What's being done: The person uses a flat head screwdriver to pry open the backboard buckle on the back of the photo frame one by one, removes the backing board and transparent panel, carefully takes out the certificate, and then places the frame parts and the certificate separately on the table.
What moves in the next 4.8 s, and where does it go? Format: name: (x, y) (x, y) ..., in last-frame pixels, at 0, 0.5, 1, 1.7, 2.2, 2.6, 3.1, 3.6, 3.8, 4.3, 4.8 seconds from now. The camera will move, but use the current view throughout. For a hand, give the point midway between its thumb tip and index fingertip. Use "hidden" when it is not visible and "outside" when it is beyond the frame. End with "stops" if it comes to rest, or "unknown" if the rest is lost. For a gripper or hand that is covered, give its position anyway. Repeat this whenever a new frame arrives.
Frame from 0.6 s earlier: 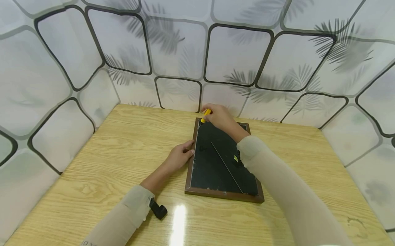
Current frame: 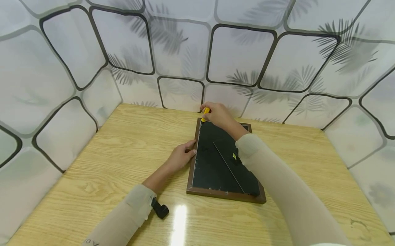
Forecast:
yellow-handled screwdriver: (205, 116) (201, 115) (206, 116) (218, 127) (224, 138) (226, 145) (231, 152) (231, 160) (230, 163) (222, 163) (218, 162)
right hand: (201, 113) (197, 114) (202, 114) (221, 127) (227, 138) (230, 145) (235, 154) (236, 162) (234, 165) (226, 166) (222, 164)

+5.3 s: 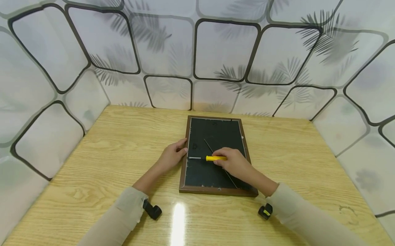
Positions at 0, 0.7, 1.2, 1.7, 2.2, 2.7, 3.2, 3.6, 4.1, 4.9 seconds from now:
yellow-handled screwdriver: (209, 159) (207, 157) (204, 152) (199, 149) (194, 146) (192, 143) (189, 142) (196, 145) (207, 153) (235, 134)
right hand: (213, 160) (211, 158) (207, 152) (199, 148) (192, 144) (186, 141) (183, 141) (193, 143) (209, 153) (236, 136)

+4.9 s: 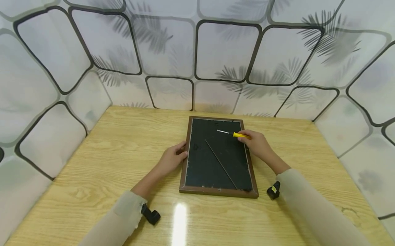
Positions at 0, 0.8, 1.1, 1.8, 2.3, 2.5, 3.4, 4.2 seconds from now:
yellow-handled screwdriver: (236, 135) (241, 138) (245, 142) (251, 143) (252, 135) (254, 137) (265, 157) (257, 136)
left hand: (187, 146) (188, 151) (189, 146) (186, 146) (178, 157) (178, 157) (181, 133) (182, 154)
right hand: (237, 136) (243, 139) (247, 143) (254, 144) (255, 136) (256, 137) (269, 157) (259, 137)

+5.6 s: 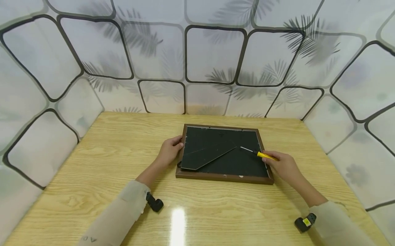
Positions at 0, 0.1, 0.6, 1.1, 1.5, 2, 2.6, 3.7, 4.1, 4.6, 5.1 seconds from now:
yellow-handled screwdriver: (260, 154) (260, 153) (239, 141) (213, 138) (207, 137) (203, 137) (201, 136) (201, 136) (199, 136) (199, 135) (197, 133)
right hand: (262, 155) (263, 154) (241, 142) (215, 140) (209, 138) (204, 138) (203, 138) (201, 138) (200, 138) (199, 136) (197, 133)

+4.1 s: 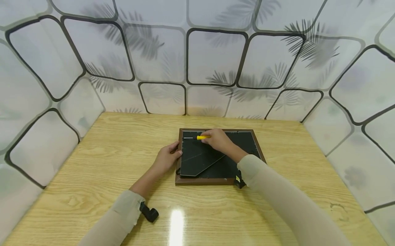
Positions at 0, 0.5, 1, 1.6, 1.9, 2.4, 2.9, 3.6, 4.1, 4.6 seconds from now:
yellow-handled screwdriver: (199, 137) (200, 137) (197, 134) (195, 133) (195, 132) (191, 130) (186, 125) (195, 133) (212, 139) (266, 140)
right hand: (200, 139) (200, 137) (198, 134) (196, 132) (194, 131) (189, 129) (183, 128) (194, 132) (213, 139) (265, 142)

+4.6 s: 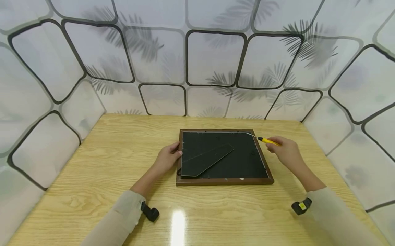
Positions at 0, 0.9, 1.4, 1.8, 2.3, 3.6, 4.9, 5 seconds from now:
yellow-handled screwdriver: (264, 140) (301, 158) (305, 161) stops
brown wooden photo frame: (222, 156) (221, 157) (221, 157) (220, 158) (217, 160) (213, 164) stops
black backing board with stand: (222, 155) (222, 155) (222, 155) (222, 155) (222, 155) (214, 163) (229, 159) (232, 160)
right hand: (265, 142) (301, 159) (304, 163) (293, 154) (236, 151) (218, 154) (234, 151) (237, 151)

